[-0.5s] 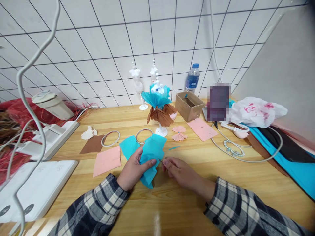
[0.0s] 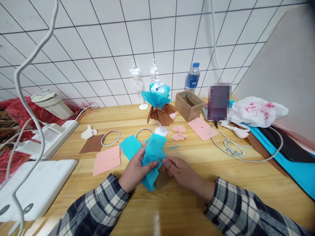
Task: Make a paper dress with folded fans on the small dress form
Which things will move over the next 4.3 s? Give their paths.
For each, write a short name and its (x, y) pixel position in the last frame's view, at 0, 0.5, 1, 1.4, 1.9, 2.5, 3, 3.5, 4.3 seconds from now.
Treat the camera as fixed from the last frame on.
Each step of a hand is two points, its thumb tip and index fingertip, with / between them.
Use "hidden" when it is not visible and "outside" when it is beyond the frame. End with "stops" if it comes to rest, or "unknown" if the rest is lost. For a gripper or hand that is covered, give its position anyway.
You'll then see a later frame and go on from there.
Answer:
left hand: (160, 162)/(155, 143) (156, 156)/(153, 141) (155, 155)/(152, 140) (155, 155)/(151, 139) (155, 157)/(152, 140) (153, 156)/(149, 138) (154, 157)/(150, 139) (157, 160)/(155, 141) (155, 158)/(150, 140)

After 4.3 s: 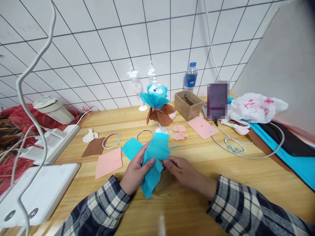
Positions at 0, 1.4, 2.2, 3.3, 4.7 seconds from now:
large turquoise crepe paper sheet: (154, 157) (155, 159) (156, 163) (157, 165) (108, 149)
black thread snips: (162, 162) (162, 161) (162, 163) (163, 163) (185, 143)
left hand: (155, 158)/(151, 140) (156, 160)/(154, 143) (159, 164)/(157, 145) (163, 169)/(163, 148) (156, 180)/(158, 164)
right hand: (163, 161)/(162, 171) (163, 160)/(163, 171) (163, 161)/(165, 173) (163, 161)/(162, 171) (182, 147)/(181, 143)

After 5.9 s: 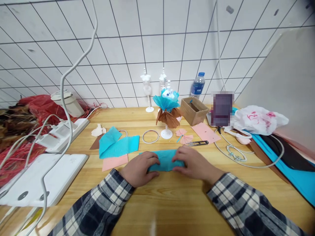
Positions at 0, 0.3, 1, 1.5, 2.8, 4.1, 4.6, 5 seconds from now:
turquoise paper strip: (165, 160) (164, 158) (165, 154) (163, 154) (161, 154) (161, 154) (160, 153) (163, 155)
left hand: (157, 174)/(161, 166) (155, 167)/(155, 165) (152, 159)/(153, 160) (152, 159)/(152, 160) (176, 190)/(171, 161) (169, 184)/(163, 157) (157, 164)/(158, 157) (158, 163)/(158, 160)
right hand: (174, 167)/(174, 160) (175, 168)/(174, 167) (176, 165)/(175, 162) (176, 157)/(177, 160) (175, 156)/(177, 154) (173, 173)/(167, 156) (169, 165)/(164, 155) (172, 163)/(169, 160)

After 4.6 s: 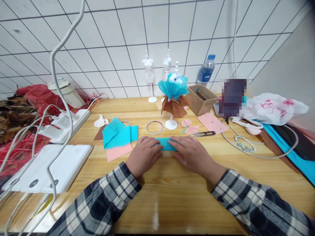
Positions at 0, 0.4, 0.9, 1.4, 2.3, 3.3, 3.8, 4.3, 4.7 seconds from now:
left hand: (162, 154)/(163, 148) (163, 153)/(163, 151) (161, 147)/(162, 149) (156, 144)/(157, 145) (180, 172)/(177, 150) (182, 172)/(177, 150) (161, 162)/(157, 146) (167, 154)/(166, 152) (166, 152)/(166, 151)
right hand: (175, 155)/(170, 145) (177, 154)/(174, 151) (178, 150)/(176, 151) (181, 149)/(178, 144) (180, 148)/(179, 143) (195, 155)/(190, 140) (178, 158)/(174, 144) (172, 152)/(170, 141) (175, 150)/(175, 152)

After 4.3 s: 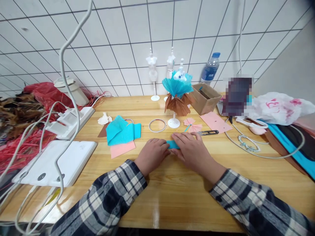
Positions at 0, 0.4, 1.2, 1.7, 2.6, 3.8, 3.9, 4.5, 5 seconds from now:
left hand: (170, 152)/(168, 151) (169, 150)/(168, 149) (181, 169)/(176, 148) (164, 150)/(165, 142) (165, 150)/(166, 152) (182, 169)/(182, 146) (186, 175)/(183, 148) (163, 148)/(161, 146) (162, 145)/(163, 147)
right hand: (174, 150)/(172, 139) (177, 149)/(177, 151) (178, 148)/(176, 145) (178, 147)/(176, 144) (179, 149)/(179, 150) (182, 147)/(179, 141) (183, 147)/(179, 141) (180, 149)/(180, 143) (183, 146)/(185, 146)

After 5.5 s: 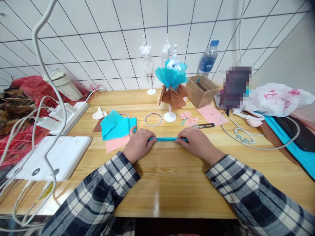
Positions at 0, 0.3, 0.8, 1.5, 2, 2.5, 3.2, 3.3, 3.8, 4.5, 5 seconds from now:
turquoise paper strip: (167, 139) (166, 140) (166, 139) (169, 139) (169, 139) (167, 140) (167, 140) (167, 140) (169, 141) (181, 163) (195, 147)
left hand: (155, 139)/(155, 140) (155, 140)/(152, 141) (176, 157)/(175, 137) (181, 164)/(179, 142) (180, 164)/(178, 142) (165, 157)/(163, 139) (153, 139)/(157, 140) (154, 140)/(157, 141) (154, 140)/(159, 139) (153, 150)/(165, 152) (176, 110)/(174, 107)
right hand: (177, 140)/(179, 140) (177, 140)/(180, 140) (176, 139)/(181, 140) (179, 153)/(176, 138) (196, 146)/(191, 136) (183, 148)/(175, 139) (174, 148)/(171, 135) (166, 147)/(163, 133) (163, 143)/(163, 140) (165, 151)/(163, 152) (187, 135)/(181, 135)

